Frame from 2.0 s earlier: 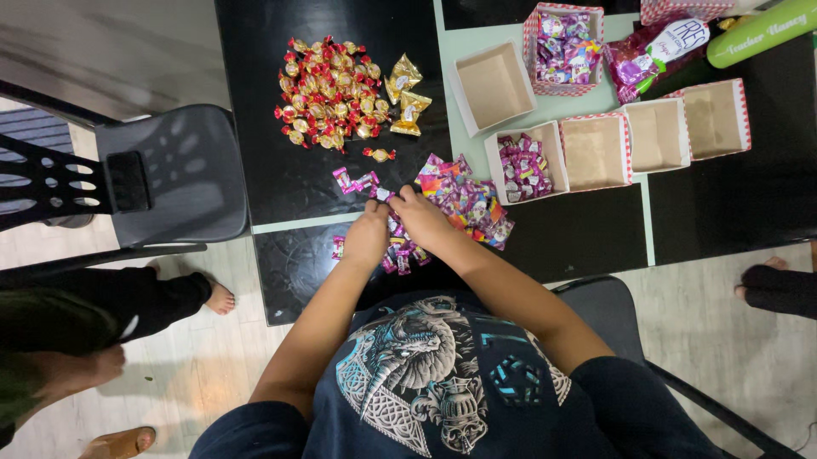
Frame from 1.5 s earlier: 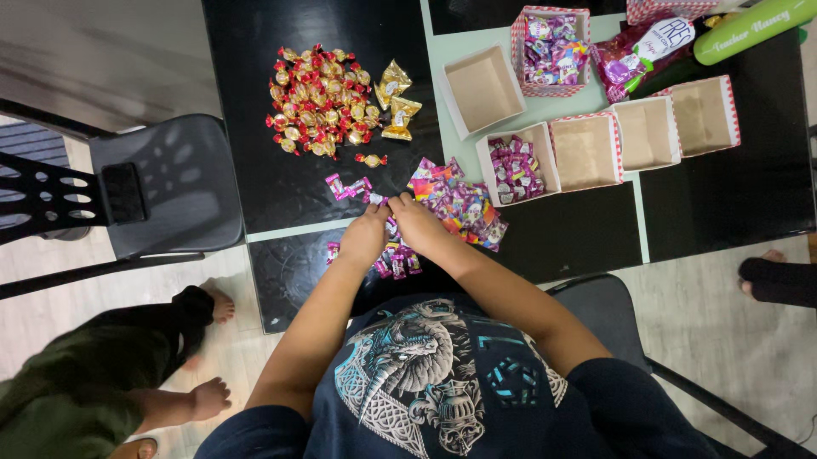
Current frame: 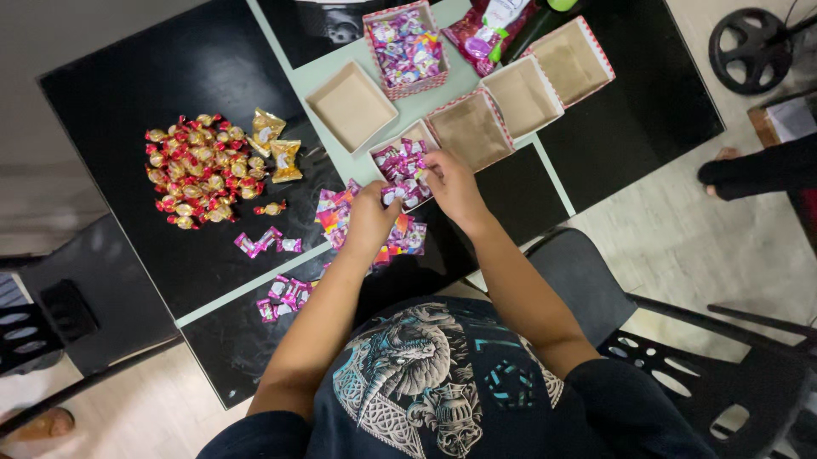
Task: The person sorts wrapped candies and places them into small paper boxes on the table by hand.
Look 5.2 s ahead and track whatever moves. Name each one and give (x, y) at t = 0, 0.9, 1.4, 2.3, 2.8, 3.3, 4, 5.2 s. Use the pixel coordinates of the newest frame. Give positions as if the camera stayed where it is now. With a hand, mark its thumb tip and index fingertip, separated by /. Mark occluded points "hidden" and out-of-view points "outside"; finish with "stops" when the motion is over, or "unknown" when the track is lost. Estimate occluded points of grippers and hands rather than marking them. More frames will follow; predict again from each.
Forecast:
handful of purple candies: (403, 190) (400, 171) hidden hidden hidden hidden hidden hidden
handful of purple candies: (266, 242) (266, 242) (266, 242) (295, 237) (311, 233) (405, 170) (377, 187) hidden
handful of purple candies: (285, 298) (285, 298) (285, 298) (285, 298) (285, 298) (285, 298) (285, 298) (250, 331)
left hand: (399, 200)/(388, 188) (402, 182)/(391, 171) (287, 242)/(269, 234) (285, 245)/(278, 227) (311, 238)/(302, 229) (391, 186)/(385, 174) (368, 194)/(360, 188) (282, 282)/(260, 267)
right hand: (426, 173)/(426, 161) (409, 177)/(409, 160) (329, 241)/(319, 224) (309, 243)/(285, 226) (321, 238)/(309, 229) (416, 173)/(421, 156) (390, 184)/(384, 166) (323, 313)/(301, 281)

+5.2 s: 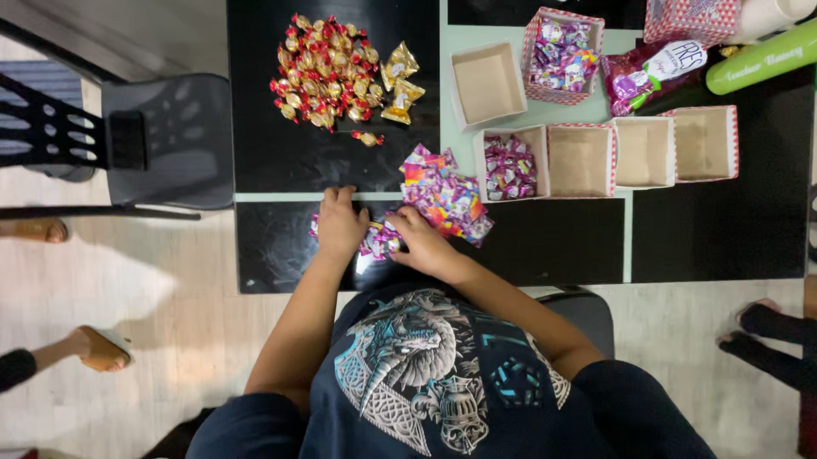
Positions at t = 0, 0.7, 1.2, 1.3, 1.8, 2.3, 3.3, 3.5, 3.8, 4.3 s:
handful of purple candies: (375, 238) (394, 224) (418, 212) (420, 210) (440, 191) (582, 179) hidden hidden hidden hidden
handful of purple candies: hidden hidden hidden hidden (438, 217) (438, 217) (395, 207) (391, 198) (391, 187) (425, 151)
left hand: (365, 211)/(353, 187) (384, 232)/(371, 194) (405, 218)/(405, 192) (404, 213)/(407, 191) (421, 196)/(420, 178) (499, 180)/(500, 158) (389, 207)/(375, 178) (392, 205)/(385, 184) (392, 199)/(384, 187) (411, 164)/(408, 159)
right hand: (391, 257)/(386, 217) (411, 226)/(404, 201) (426, 219)/(417, 197) (425, 215)/(419, 201) (421, 206)/(423, 191) (526, 184)/(536, 175) (405, 224)/(396, 189) (403, 206)/(388, 183) (399, 199)/(394, 190) (422, 166)/(422, 154)

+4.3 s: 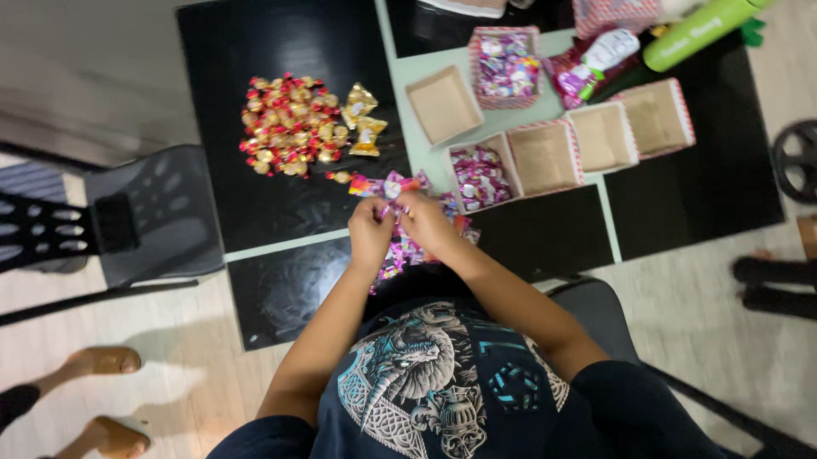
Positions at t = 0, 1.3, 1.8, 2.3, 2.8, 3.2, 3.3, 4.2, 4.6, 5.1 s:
handful of purple candies: (393, 210) (490, 191) hidden hidden hidden hidden hidden hidden hidden hidden
handful of purple candies: hidden (378, 250) (380, 259) (382, 253) (398, 230) (465, 203) (479, 199) hidden hidden hidden
small purple candies: hidden hidden hidden (399, 274) (399, 274) (399, 274) (399, 274) (399, 274) (399, 274) (403, 254)
left hand: (388, 212)/(385, 207) (442, 196)/(442, 181) (374, 262)/(358, 231) (374, 267)/(368, 245) (391, 237)/(388, 230) (450, 208)/(449, 198) (462, 202)/(460, 193) (447, 194)/(449, 176) (394, 238)/(390, 228) (408, 264)/(401, 256)
right hand: (399, 213)/(396, 202) (486, 193)/(487, 180) (398, 268)/(377, 239) (393, 252)/(386, 247) (415, 226)/(413, 214) (477, 206)/(477, 199) (495, 198)/(497, 191) (480, 218)/(479, 204) (420, 264)/(408, 257) (422, 253)/(421, 250)

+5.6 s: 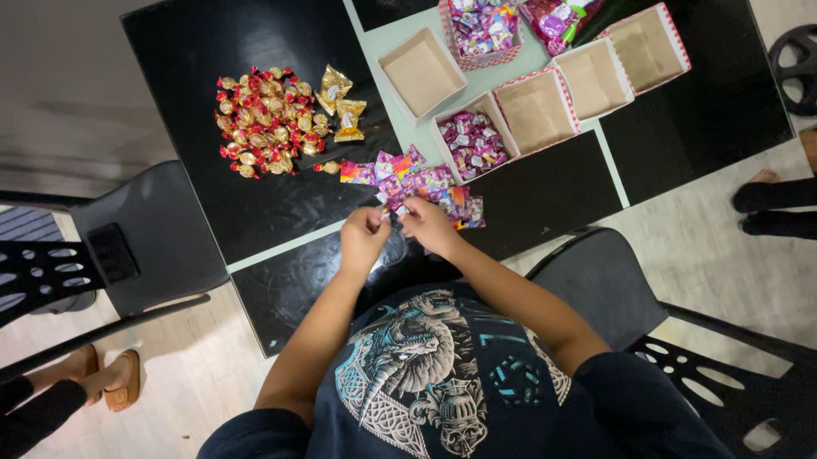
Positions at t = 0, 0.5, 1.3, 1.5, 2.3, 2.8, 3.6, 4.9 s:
gold foil candy packet: (333, 88) (333, 88) (333, 88) (333, 88) (333, 88) (333, 88) (333, 88) (436, 82)
gold foil candy packet: (349, 121) (349, 121) (349, 121) (349, 121) (349, 121) (349, 121) (366, 124) (414, 109)
small purple candies: (394, 213) (456, 180) hidden hidden hidden hidden hidden hidden
small purple candy: hidden hidden hidden hidden (418, 194) (489, 149) hidden hidden
left hand: (387, 221)/(379, 218) (464, 198)/(462, 180) (380, 208)/(371, 198) (385, 220)/(371, 204) (396, 194)/(394, 196) (478, 167)/(475, 162) (391, 145)/(371, 116) (422, 106)/(405, 77)
right hand: (400, 217)/(396, 211) (459, 184)/(460, 165) (452, 173)/(454, 168) (421, 198)/(422, 192) (422, 206)/(418, 183) (485, 157)/(487, 143) (393, 123)/(382, 102) (435, 82)/(441, 50)

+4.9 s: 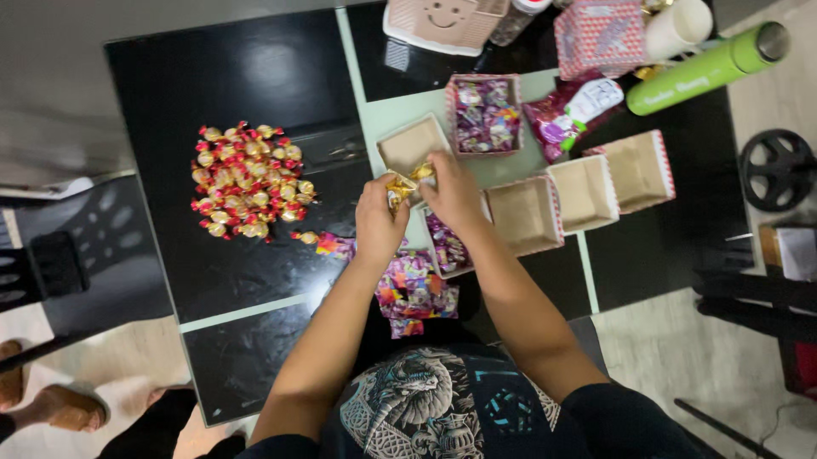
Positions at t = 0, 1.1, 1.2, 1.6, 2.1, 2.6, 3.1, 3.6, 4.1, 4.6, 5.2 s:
gold foil candy packet: (423, 172) (427, 171) (415, 189) stops
gold foil candy packet: (398, 190) (406, 179) (397, 218) stops
purple and orange candy packet: hidden hidden hidden hidden (352, 296) (371, 313) (355, 315) (406, 326) (547, 281) (521, 257) (505, 288)
purple and orange candy packets: hidden hidden hidden hidden (340, 306) (355, 316) (346, 304) (376, 301) (456, 293) (472, 276) (486, 261)
left hand: (404, 204)/(391, 177) (408, 186)/(392, 165) (389, 197)/(374, 178) (342, 265)/(330, 253) (357, 289)/(348, 269) (373, 306)/(350, 262) (364, 287)/(352, 269) (369, 263)/(361, 250) (426, 250)/(417, 234) (436, 247)/(423, 232) (457, 246)/(445, 231)
right hand: (420, 182)/(429, 156) (435, 183)/(445, 168) (438, 188)/(442, 174) (373, 264)/(365, 247) (373, 265)/(369, 253) (392, 289)/(384, 271) (380, 288)/(376, 278) (410, 276)/(411, 265) (514, 245)/(528, 234) (489, 235)/(488, 220) (470, 262)/(465, 246)

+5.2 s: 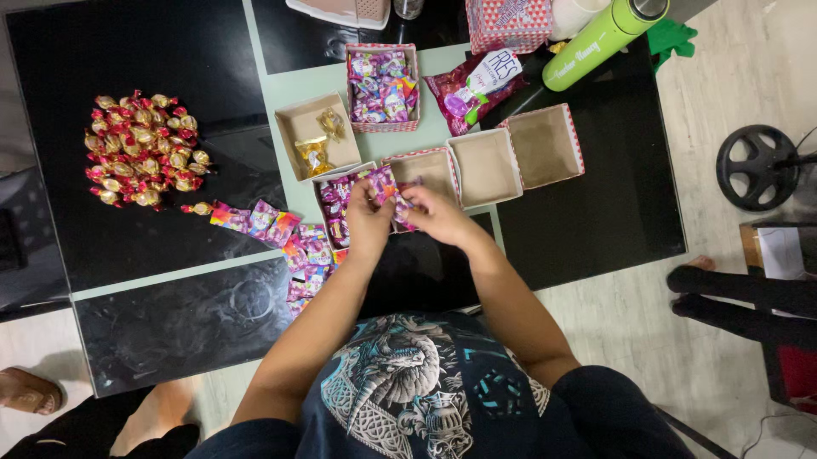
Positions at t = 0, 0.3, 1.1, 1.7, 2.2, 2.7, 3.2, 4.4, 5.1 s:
purple and orange candy packet: (404, 216) (395, 231) (395, 231) (395, 231) (395, 231) (395, 231) hidden hidden hidden
purple and orange candy packets: (388, 191) (377, 186) (381, 214) (368, 232) (368, 232) (368, 232) hidden hidden hidden
purple and orange candy packets: hidden hidden hidden (304, 272) (315, 280) (318, 280) (397, 244) (424, 193) (424, 193)
left hand: (391, 199)/(379, 183) (377, 195)/(371, 192) (372, 229)/(371, 224) (313, 265)/(304, 253) (331, 275)/(318, 255) (331, 280)/(326, 265) (382, 254)/(379, 247) (351, 218)/(352, 218) (301, 249)/(271, 207)
right hand: (405, 216)/(402, 201) (418, 203)/(424, 188) (405, 210)/(400, 196) (323, 287)/(311, 266) (340, 288)/(322, 259) (340, 270)/(329, 261) (415, 232)/(425, 216) (392, 221)/(392, 211) (344, 267)/(311, 229)

